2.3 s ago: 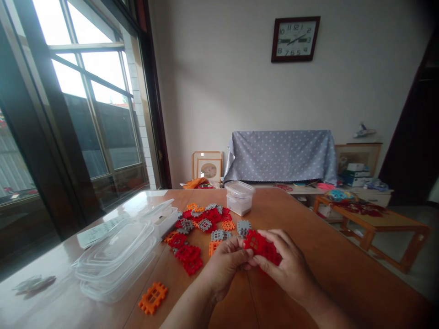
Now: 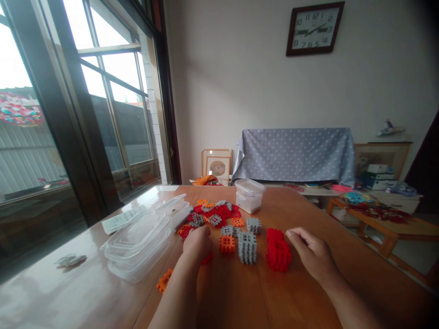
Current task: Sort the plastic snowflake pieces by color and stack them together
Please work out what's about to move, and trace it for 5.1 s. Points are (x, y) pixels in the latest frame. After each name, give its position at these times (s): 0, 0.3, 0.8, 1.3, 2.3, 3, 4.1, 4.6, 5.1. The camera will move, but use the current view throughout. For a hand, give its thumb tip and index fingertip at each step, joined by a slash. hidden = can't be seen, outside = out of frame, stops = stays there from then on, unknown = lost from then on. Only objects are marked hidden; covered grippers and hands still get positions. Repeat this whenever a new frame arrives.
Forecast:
red square snowflake piece: hidden hidden hidden (225, 229) (264, 236) (275, 235) stops
left hand: (206, 242)/(209, 239) (200, 234)/(205, 231) (200, 236)/(204, 232) (233, 225)/(227, 223) (259, 240)/(253, 237) (236, 222)/(234, 225) (214, 222)/(212, 221) (201, 215)/(200, 215) (202, 214)/(202, 215)
right hand: (290, 236)/(289, 241) (289, 235)/(288, 241) (290, 236)/(289, 241) (287, 238)/(285, 232) (269, 249)/(272, 229) (286, 248)/(281, 235) (246, 257)/(256, 276) (204, 278)/(203, 269) (206, 272)/(204, 275)

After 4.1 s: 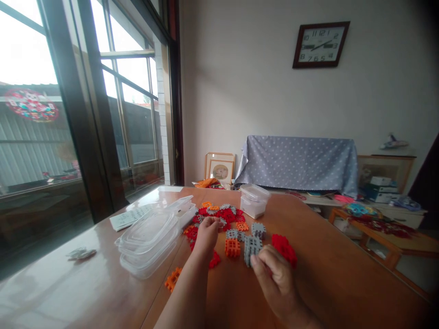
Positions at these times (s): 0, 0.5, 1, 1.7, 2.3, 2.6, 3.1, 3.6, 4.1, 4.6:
red square snowflake piece: (214, 260) (210, 259) (212, 264) (252, 250) (258, 242) (264, 243) (280, 240) stops
left hand: (222, 224)/(220, 223) (211, 216)/(209, 216) (212, 216)/(210, 216) (245, 238)/(249, 241) (250, 242)/(245, 238) (250, 239)/(248, 238) (239, 225)/(237, 230) (237, 224)/(234, 228) (230, 223)/(228, 225) (214, 220)/(216, 224)
right hand: (256, 258)/(266, 277) (213, 277)/(211, 269) (213, 272)/(211, 275) (263, 253)/(269, 271) (259, 258)/(266, 234) (271, 256)/(272, 236) (294, 254)/(291, 241) (306, 254)/(304, 248) (310, 264)/(308, 264) (306, 264)/(305, 266)

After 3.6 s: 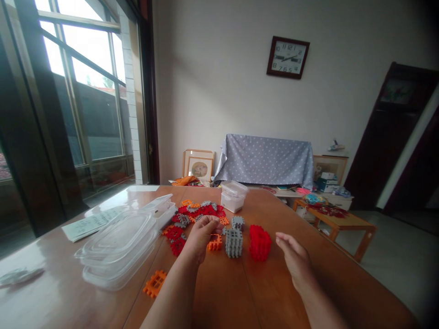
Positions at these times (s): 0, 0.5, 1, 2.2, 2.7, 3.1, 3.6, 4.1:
orange square snowflake piece: (155, 283) (155, 283) (155, 283) (155, 283) (155, 283) (155, 283) (170, 283) (179, 283)
left hand: (220, 219)/(218, 223) (214, 219)/(211, 221) (197, 218)/(198, 222) (205, 220)/(205, 223) (193, 214)/(194, 216) (176, 254)/(175, 252) (173, 293)/(176, 282) (171, 301)/(179, 281)
right hand: (279, 239)/(277, 235) (282, 248)/(280, 248) (279, 248)/(278, 250) (278, 245)/(276, 249) (278, 246)/(275, 250) stops

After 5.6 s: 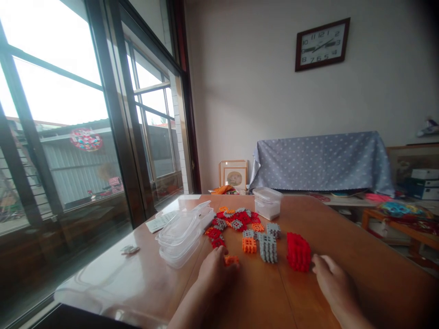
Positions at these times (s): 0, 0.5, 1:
orange square snowflake piece: (231, 261) (233, 262) (247, 236)
left hand: (235, 268)/(228, 258) (229, 271)/(230, 262) (245, 241)/(244, 234)

